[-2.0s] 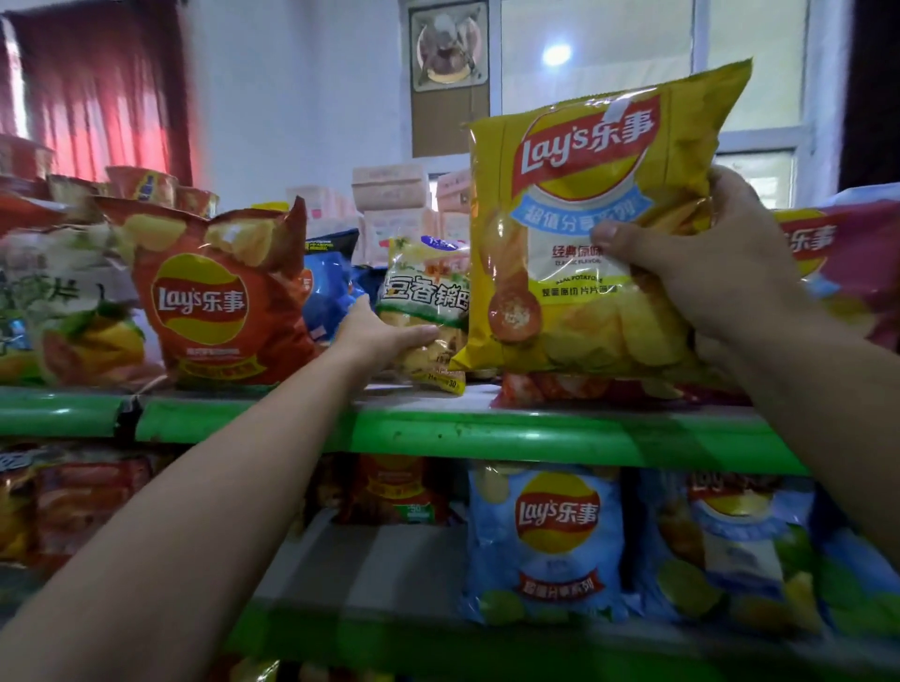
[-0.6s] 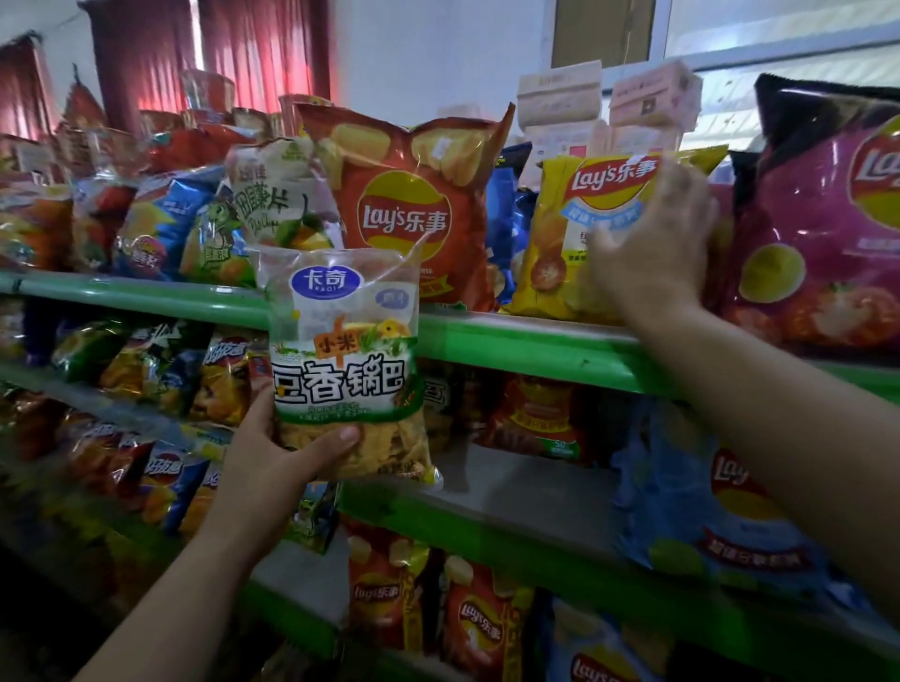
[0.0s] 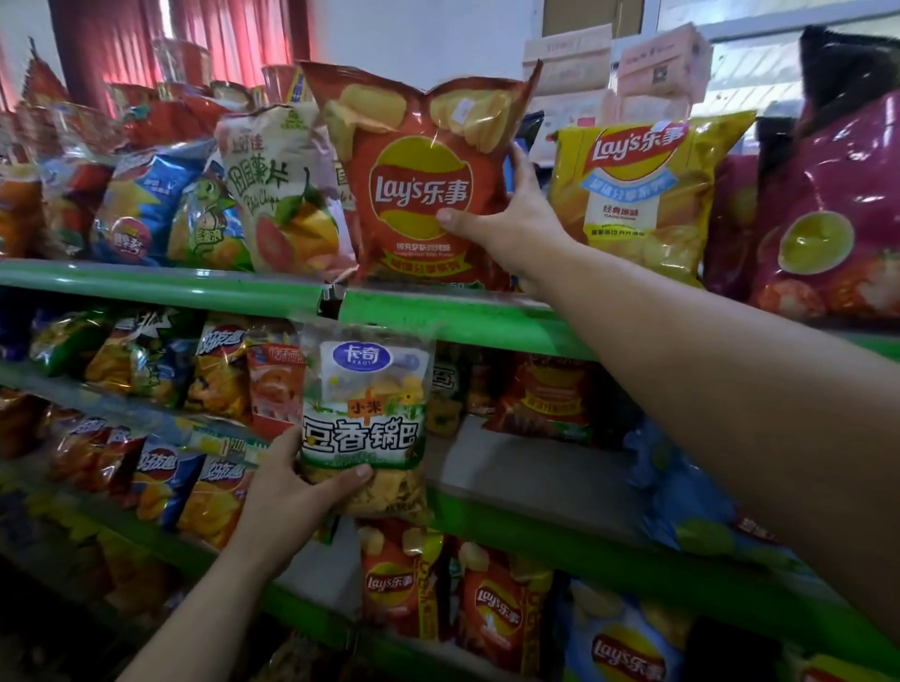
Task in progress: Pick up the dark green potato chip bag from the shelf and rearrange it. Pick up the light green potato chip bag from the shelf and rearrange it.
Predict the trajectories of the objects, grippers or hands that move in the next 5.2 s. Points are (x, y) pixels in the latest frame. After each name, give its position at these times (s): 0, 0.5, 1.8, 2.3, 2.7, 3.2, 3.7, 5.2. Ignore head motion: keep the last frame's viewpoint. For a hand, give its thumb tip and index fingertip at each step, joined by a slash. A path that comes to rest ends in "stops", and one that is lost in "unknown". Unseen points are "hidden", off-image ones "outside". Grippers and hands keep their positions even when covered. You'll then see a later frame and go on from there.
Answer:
white and green rice cracker bag: (366, 422) (401, 454) (425, 369) (427, 404) stops
red Lay's chip bag: (422, 183) (425, 177) (487, 484) (561, 434) (560, 425) (550, 425) stops
left hand: (369, 471)/(345, 426) (389, 496)/(391, 459) (390, 438)/(392, 429) (418, 424)/(413, 394) (496, 435)/(489, 394) (845, 332)/(831, 265) outside outside
right hand: (434, 210)/(513, 147) (436, 198)/(493, 150) (522, 506)/(538, 423) (582, 405)/(617, 387) (581, 419)/(623, 391) outside outside unknown

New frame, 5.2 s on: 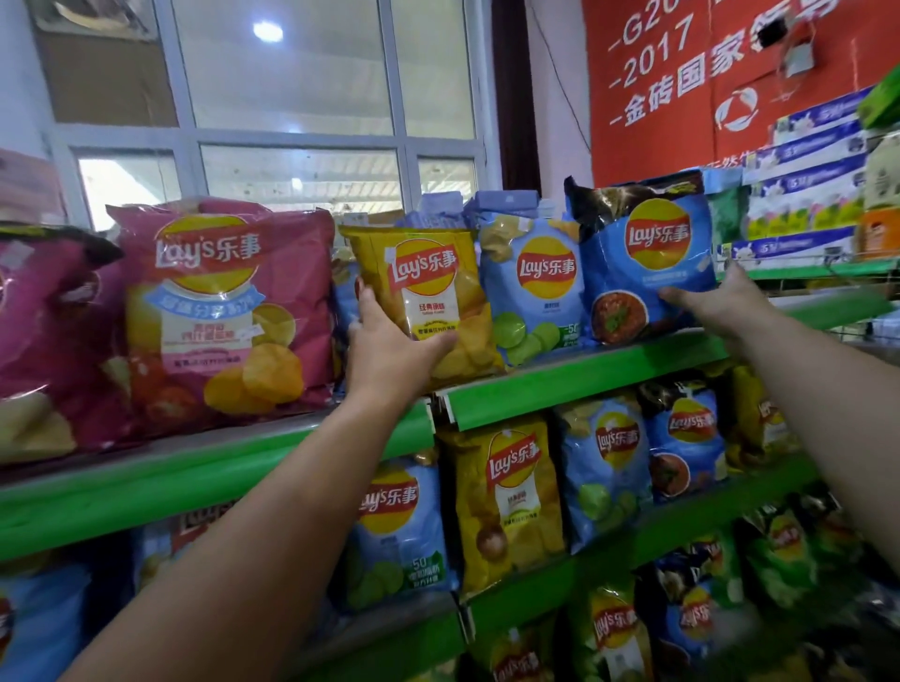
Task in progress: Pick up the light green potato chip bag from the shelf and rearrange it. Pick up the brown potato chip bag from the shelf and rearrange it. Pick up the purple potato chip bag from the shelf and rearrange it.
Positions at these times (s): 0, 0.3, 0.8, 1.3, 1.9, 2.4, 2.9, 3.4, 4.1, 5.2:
large blue and black Lay's chip bag: (647, 257) (658, 250) (656, 234) (243, 312) outside outside outside hidden hidden hidden
left hand: (454, 328)/(362, 278) (452, 328)/(364, 280) (462, 316)/(402, 267) (286, 315)/(217, 271) outside outside outside (413, 582)/(397, 528) (531, 484)/(474, 447) (485, 352)/(464, 334)
right hand: (654, 284)/(722, 263) (683, 271)/(703, 271) (712, 252)/(711, 268) (353, 327)/(361, 322) outside outside outside (501, 533)/(498, 515) (632, 452)/(647, 425) (651, 424)/(650, 420)

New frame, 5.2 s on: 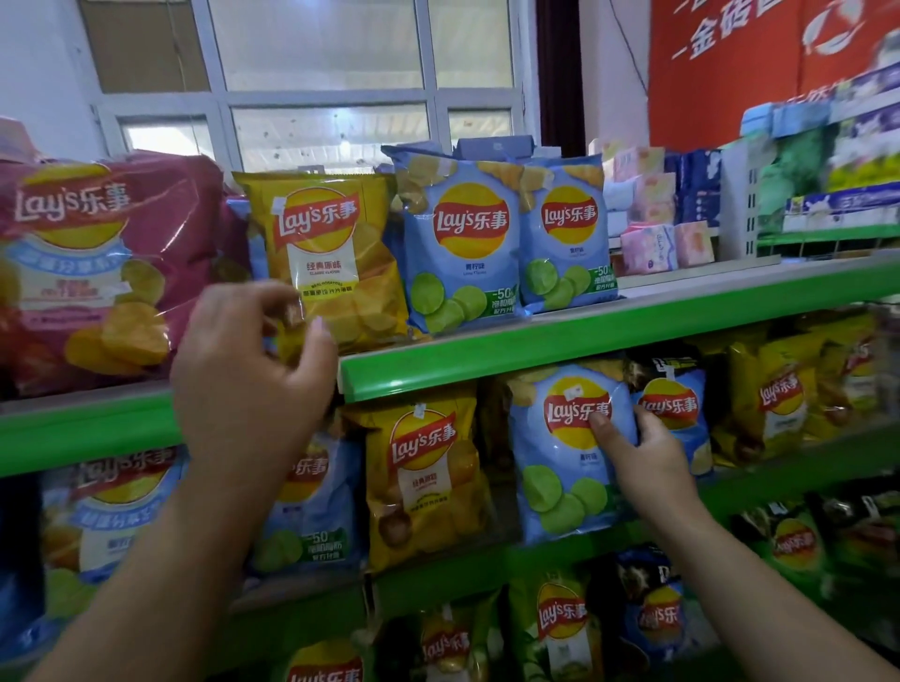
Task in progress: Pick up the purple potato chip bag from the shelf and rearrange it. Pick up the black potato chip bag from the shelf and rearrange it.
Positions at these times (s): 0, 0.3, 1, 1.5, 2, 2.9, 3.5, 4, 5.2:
light blue lime Lay's chip bag: (570, 447) (585, 477) (437, 241) (330, 257) (318, 275) (318, 275) (318, 275) hidden hidden
yellow classic Lay's chip bag: (326, 257) (326, 259) (91, 115) (120, 259) (488, 372) (535, 439) (473, 432) (473, 424) (440, 424)
small blue and black Lay's chip bag: (672, 411) (672, 411) (672, 411) (672, 411) (672, 411) (672, 411) (672, 411) (678, 411) outside
left hand: (321, 317)/(296, 296) (360, 273)/(258, 210) (125, 204)/(28, 137) (103, 331)/(32, 282) (467, 468)/(409, 370) (564, 522)/(552, 481) (586, 458)/(557, 411) (608, 458)/(571, 410) outside
right hand: (592, 408)/(599, 404) (618, 440)/(610, 416) (456, 222)/(477, 204) (310, 235)/(352, 227) (487, 404)/(494, 360) (569, 448)/(584, 420) (688, 413)/(710, 378) (680, 417)/(702, 377) (707, 626)/(704, 591)

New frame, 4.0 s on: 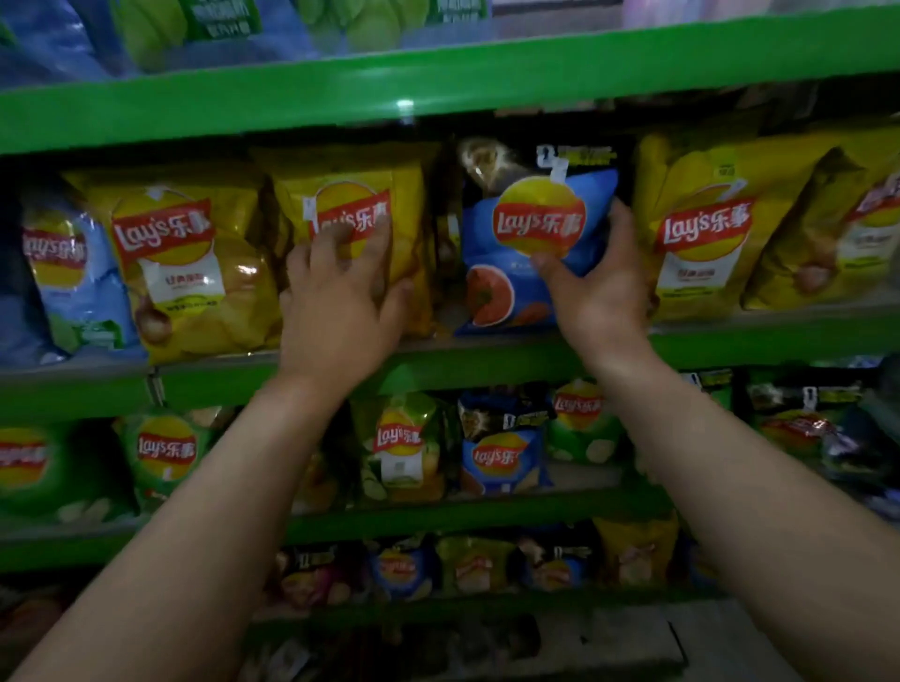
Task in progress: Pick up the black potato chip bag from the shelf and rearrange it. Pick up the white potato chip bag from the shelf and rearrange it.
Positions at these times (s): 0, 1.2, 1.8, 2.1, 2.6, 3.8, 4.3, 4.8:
yellow classic Lay's chip bag: (354, 239) (327, 236) stops
small blue and black Lay's chip bag: (534, 236) (462, 513) (445, 512) (468, 502) (525, 547) (668, 568) (650, 547) (657, 545)
small blue and black Lay's chip bag: (501, 443) (501, 443) (538, 438) (517, 428) (515, 437) stops
yellow classic Lay's chip bag: (636, 551) (636, 551) (636, 551) (636, 551) (644, 538) (750, 645) (718, 656) (723, 617)
left hand: (405, 282)/(381, 216) (469, 554)/(436, 507) (448, 551)/(415, 504) (469, 545)/(439, 497) (512, 590)/(475, 539) (645, 588)/(606, 554) (603, 557)/(595, 552) (653, 576)/(649, 576)
right hand: (533, 244)/(598, 194) (524, 475)/(546, 445) (520, 444)/(573, 411) (505, 442)/(555, 403) (636, 549)/(654, 551) (741, 646)/(757, 647) (719, 656)/(733, 648) (723, 613)/(739, 610)

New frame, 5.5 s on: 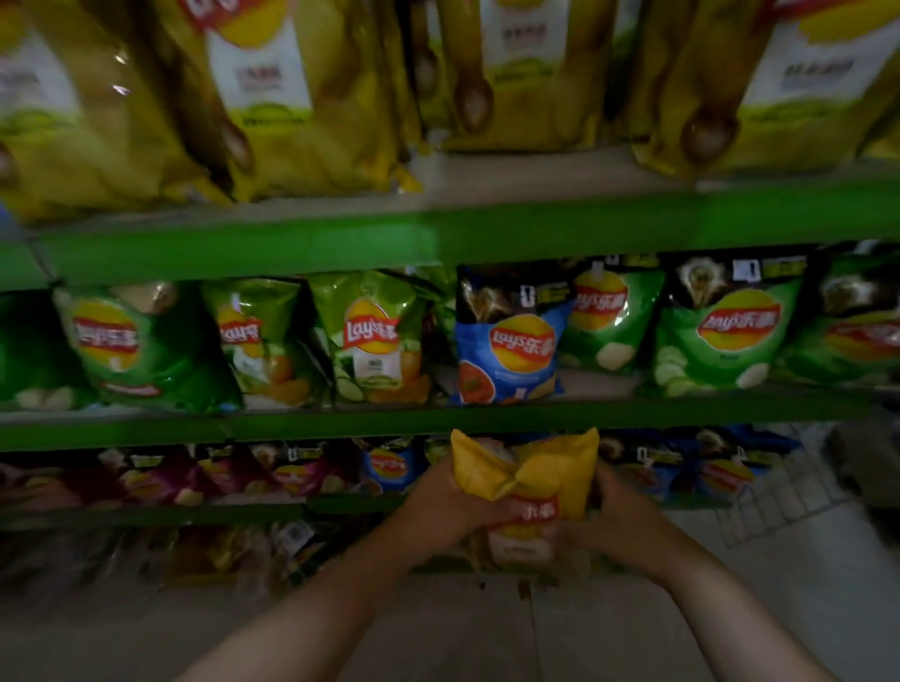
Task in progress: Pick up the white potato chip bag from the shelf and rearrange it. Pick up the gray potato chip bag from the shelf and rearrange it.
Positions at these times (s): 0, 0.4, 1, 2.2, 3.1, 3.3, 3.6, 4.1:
small blue and black Lay's chip bag: (515, 335) (515, 335) (515, 335) (516, 347) (553, 436) (548, 463) (540, 490) (545, 520)
yellow classic Lay's chip bag: (525, 495) (571, 267) (535, 8) (545, 101) stops
light green cucumber Lay's chip bag: (465, 468) (465, 468) (465, 468) (465, 468) (465, 468) (465, 468) (465, 468) (464, 508)
left hand: (522, 508)/(520, 468) (417, 367)/(420, 311) (306, 308)/(311, 293) (331, 466)/(339, 467) (365, 464)/(360, 458) (373, 465)/(359, 452) (432, 482)/(434, 436) (429, 523)/(450, 489)
right hand: (535, 530)/(546, 449) (587, 311)/(627, 218) outside (501, 357)/(545, 322) (537, 452)/(582, 409) (535, 484)/(574, 443) (525, 505)/(565, 465) (532, 538)/(553, 497)

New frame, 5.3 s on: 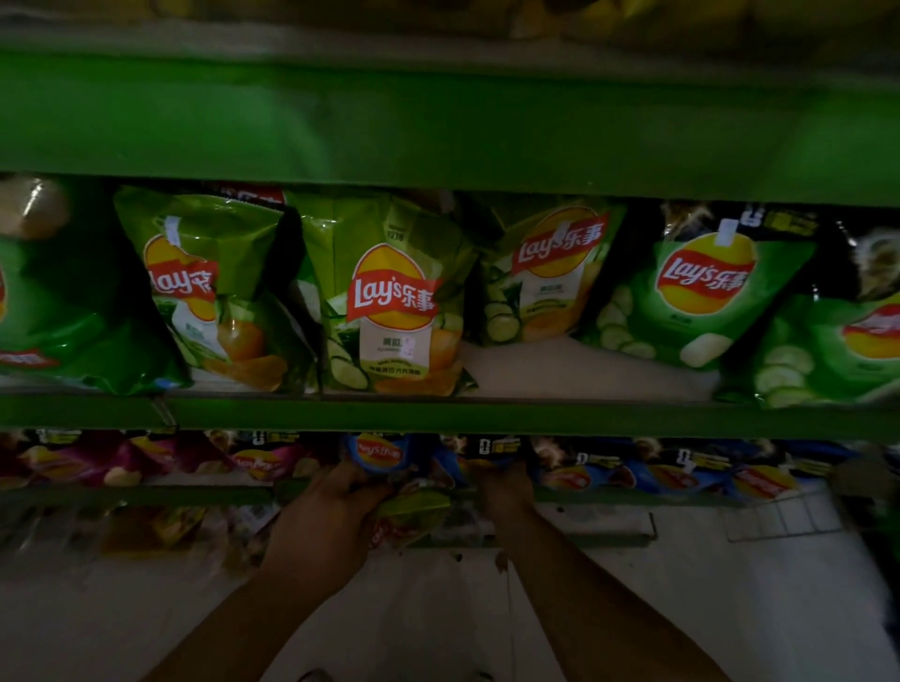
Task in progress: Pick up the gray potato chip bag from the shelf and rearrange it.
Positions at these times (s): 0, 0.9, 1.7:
small blue and black Lay's chip bag: (478, 457) (620, 533) (620, 533)
light green cucumber Lay's chip bag: (411, 513) (614, 441) (559, 333)
left hand: (363, 557)/(387, 505) (536, 457)/(494, 337) (339, 438)/(319, 350)
right hand: (466, 460)/(505, 455) (634, 414)/(629, 397) (591, 289)/(614, 307)

